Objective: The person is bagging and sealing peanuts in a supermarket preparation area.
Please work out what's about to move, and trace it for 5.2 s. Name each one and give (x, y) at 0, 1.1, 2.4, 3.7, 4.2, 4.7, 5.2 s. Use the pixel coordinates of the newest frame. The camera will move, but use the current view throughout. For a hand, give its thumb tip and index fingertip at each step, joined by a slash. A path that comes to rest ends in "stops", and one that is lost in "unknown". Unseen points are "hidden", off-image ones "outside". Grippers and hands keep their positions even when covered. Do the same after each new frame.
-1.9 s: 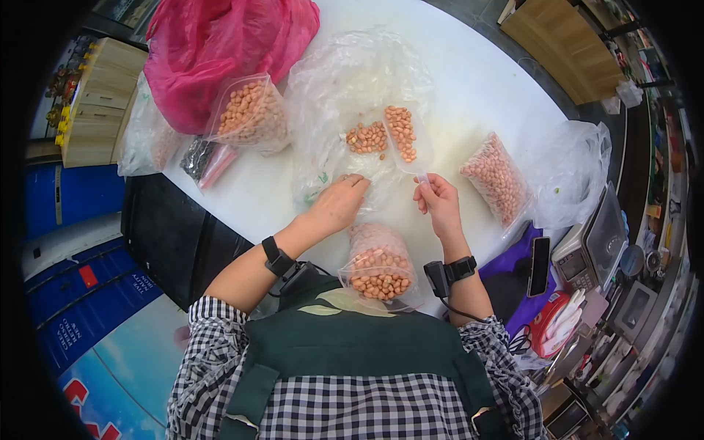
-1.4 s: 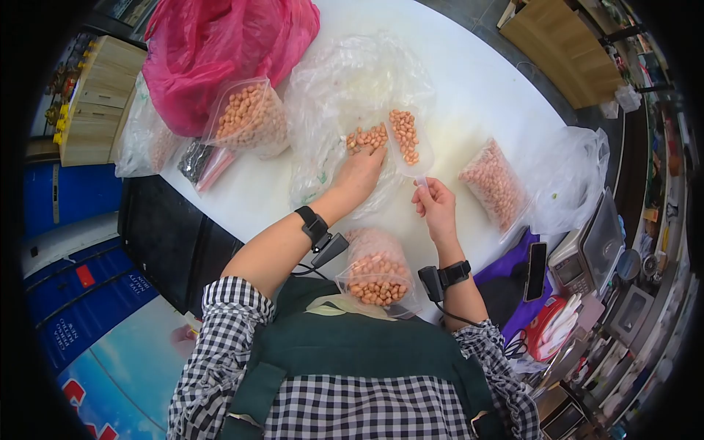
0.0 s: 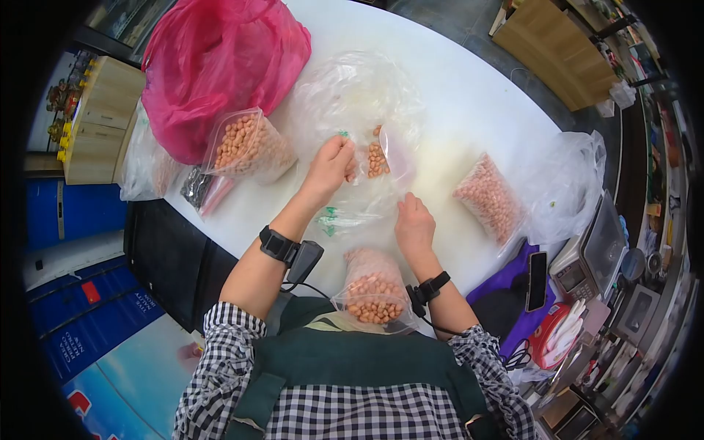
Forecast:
translucent plastic scoop: (394, 159) (400, 172) (391, 375) (420, 217) (397, 187) stops
clear plastic bag with green print: (354, 141) (347, 140) (347, 149) (347, 149) (347, 149) (348, 138) (354, 169)
left hand: (348, 143)/(347, 155) (296, 192)/(297, 192) (358, 277)/(352, 270) (338, 310)/(346, 297) (340, 325)/(346, 311) (335, 173)/(306, 133) (364, 229)/(379, 214)
right hand: (401, 203)/(407, 200) (408, 211)/(400, 208) (484, 345)/(483, 327) (441, 232)/(435, 234) (378, 178)/(374, 166) (392, 172)/(393, 162) (362, 88)/(356, 85)

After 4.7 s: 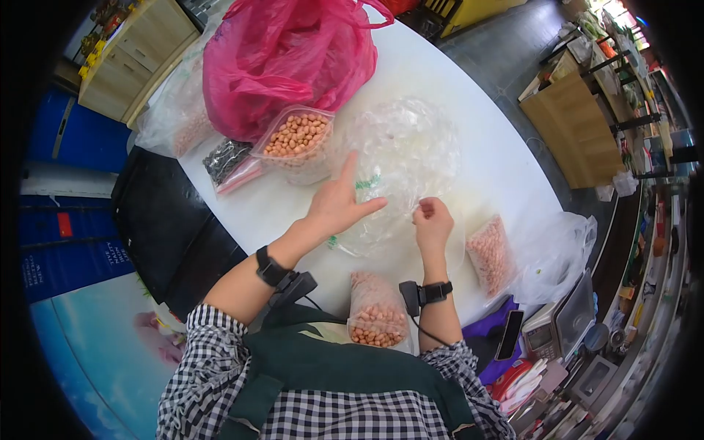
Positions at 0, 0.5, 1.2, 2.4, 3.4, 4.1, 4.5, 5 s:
clear plastic bag with green print: (394, 170) (393, 201) (419, 185) (401, 200) (401, 211) (406, 216) (410, 226) (408, 228)
left hand: (380, 201)/(361, 154) (379, 256)/(395, 246) (370, 252)/(381, 239) (393, 165)/(386, 160) (377, 167)/(377, 179) (386, 187)/(384, 188) (393, 191)/(387, 191) (394, 195)/(387, 197)
right hand: (418, 211)/(421, 203) (429, 134)/(424, 129) (353, 123)/(358, 120) (405, 350)/(389, 331) (427, 213)/(430, 211) (446, 175)/(439, 165) (425, 200)/(407, 192) (409, 201)/(398, 198)

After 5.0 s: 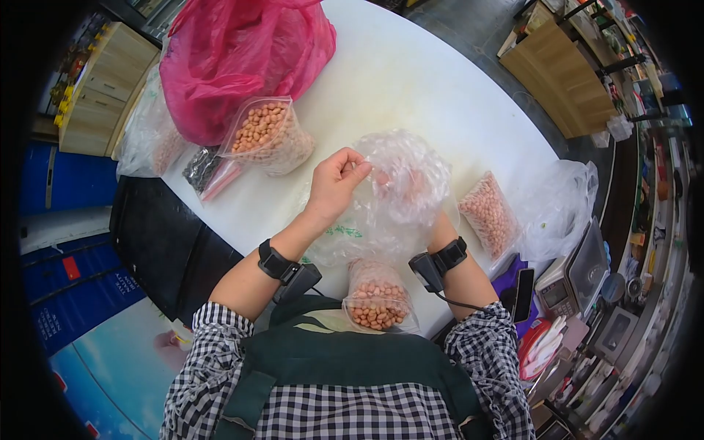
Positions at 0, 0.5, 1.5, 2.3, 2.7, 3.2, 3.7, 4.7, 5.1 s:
clear plastic bag with green print: (387, 198) (392, 199) (395, 199) (397, 198) (400, 187) (363, 189) (350, 178) (367, 173) (377, 152)
left hand: (368, 167)/(362, 171) (373, 184)/(364, 176) (383, 189)/(373, 164) (375, 177)/(367, 173) (398, 204)/(381, 177) (323, 132)/(346, 130) (274, 136)/(298, 128) (343, 174)/(357, 139) (365, 165)/(354, 148)
right hand: (388, 171)/(376, 170) (420, 168)/(395, 161) (388, 180)/(385, 167) (397, 178)/(390, 156) (402, 165)/(389, 152) (408, 162)/(401, 141) (391, 172)/(394, 158) (398, 161)/(396, 132) (386, 172)/(376, 142)

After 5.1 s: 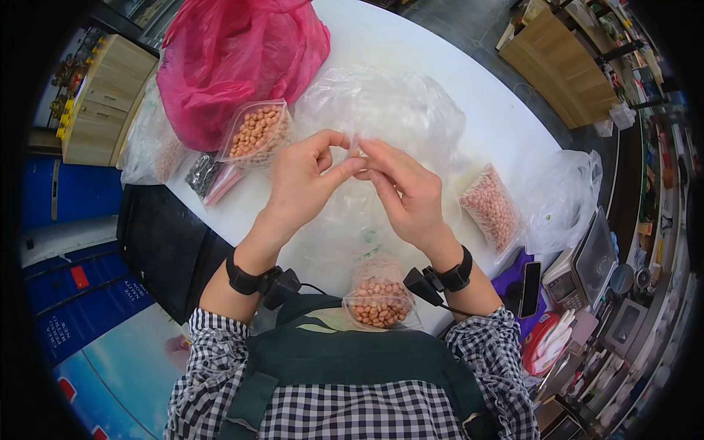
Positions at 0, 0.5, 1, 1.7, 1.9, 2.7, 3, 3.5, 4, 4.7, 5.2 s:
clear plastic bag with green print: (368, 148) (375, 153) (379, 174) (338, 195) (338, 195) (342, 205) (344, 204) (344, 200) (358, 146) (387, 145) (387, 145)
clear zip bag of peanuts: (380, 295) (380, 295) (380, 295) (380, 295) (380, 295) (380, 295) (380, 295) (380, 295) (380, 295) (383, 314) (388, 316)
left hand: (358, 162)/(346, 146) (342, 152)/(336, 156) (355, 186)/(358, 177) (353, 189)/(351, 161) (351, 195)/(350, 162) (348, 211)/(346, 171) (339, 207)/(343, 172) (346, 209)/(343, 158) (340, 132)/(338, 122) (378, 333)/(392, 316) (355, 298)/(362, 293)
right hand: (378, 168)/(366, 139) (497, 160)/(502, 114) (379, 146)/(376, 121) (377, 186)/(376, 162) (370, 188)/(374, 162) (372, 187)/(367, 174) (377, 179)/(372, 166) (381, 183)/(379, 173) (486, 160)/(477, 144) (407, 326)/(408, 312) (407, 323)/(417, 322)

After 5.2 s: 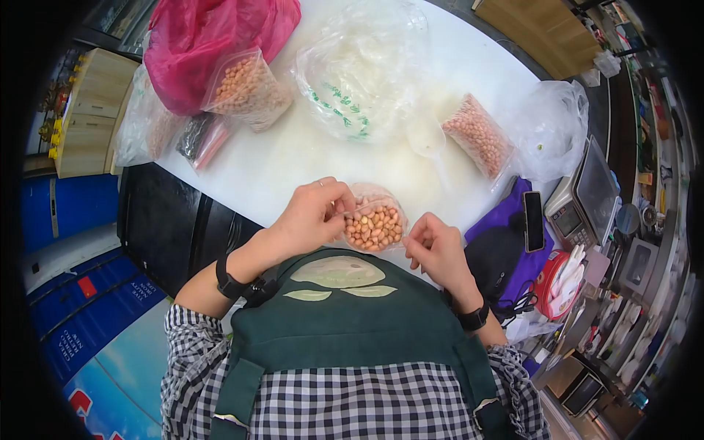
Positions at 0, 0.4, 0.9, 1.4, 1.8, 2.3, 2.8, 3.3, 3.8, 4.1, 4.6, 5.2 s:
clear zip bag of peanuts: (374, 220) (372, 230) (364, 234) (363, 236) (390, 235) (377, 232) (371, 219) (367, 225) (355, 237) (354, 231) (361, 217) (357, 217)
left hand: (342, 217)/(348, 209) (330, 213)/(338, 206) (339, 221)/(349, 211) (350, 257)/(370, 219) (357, 256)/(368, 234) (361, 241)/(353, 228) (360, 219)/(347, 210) (352, 256)/(343, 241) (354, 220)/(361, 210) (357, 223)/(360, 217) (350, 252)/(359, 185) (358, 232)/(365, 189)
right hand: (402, 244)/(413, 242) (410, 232)/(418, 239) (384, 226)/(388, 217) (398, 233)/(402, 223) (457, 225)/(460, 226) (384, 259)/(392, 235) (390, 226)/(392, 221) (385, 248)/(392, 247) (380, 231)/(383, 223) (378, 231)/(373, 224) (383, 226)/(381, 223) (367, 225)/(369, 224)

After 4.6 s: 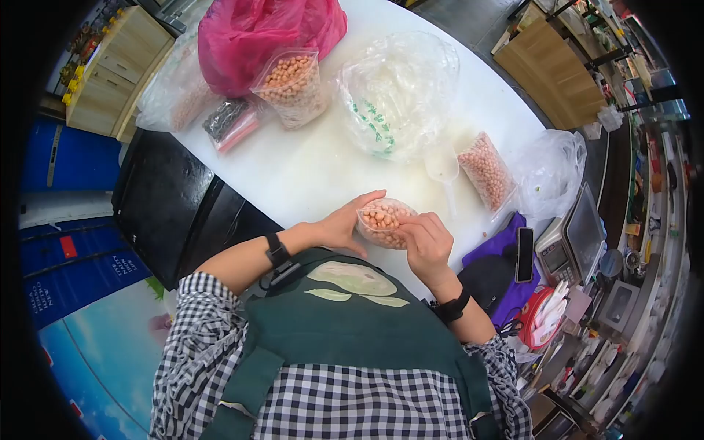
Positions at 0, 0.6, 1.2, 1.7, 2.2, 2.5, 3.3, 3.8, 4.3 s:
clear zip bag of peanuts: (385, 222) (381, 224) (394, 220) (400, 224) (399, 224) (393, 222) (393, 226) (386, 222) (385, 215)
left hand: (361, 258)/(381, 196) (369, 241)/(383, 201) (384, 236)/(395, 209) (384, 226)/(382, 219) (380, 226)/(376, 220) (372, 221)/(367, 214) (380, 227)/(376, 218) (379, 223)/(381, 215) (366, 213)/(372, 201)
right hand: (402, 234)/(403, 230) (388, 231)/(393, 228) (396, 229)/(403, 224) (408, 255)/(416, 237) (414, 256)/(423, 241) (417, 254)/(422, 245) (394, 254)/(408, 218) (389, 226)/(396, 222) (389, 228)/(394, 222)

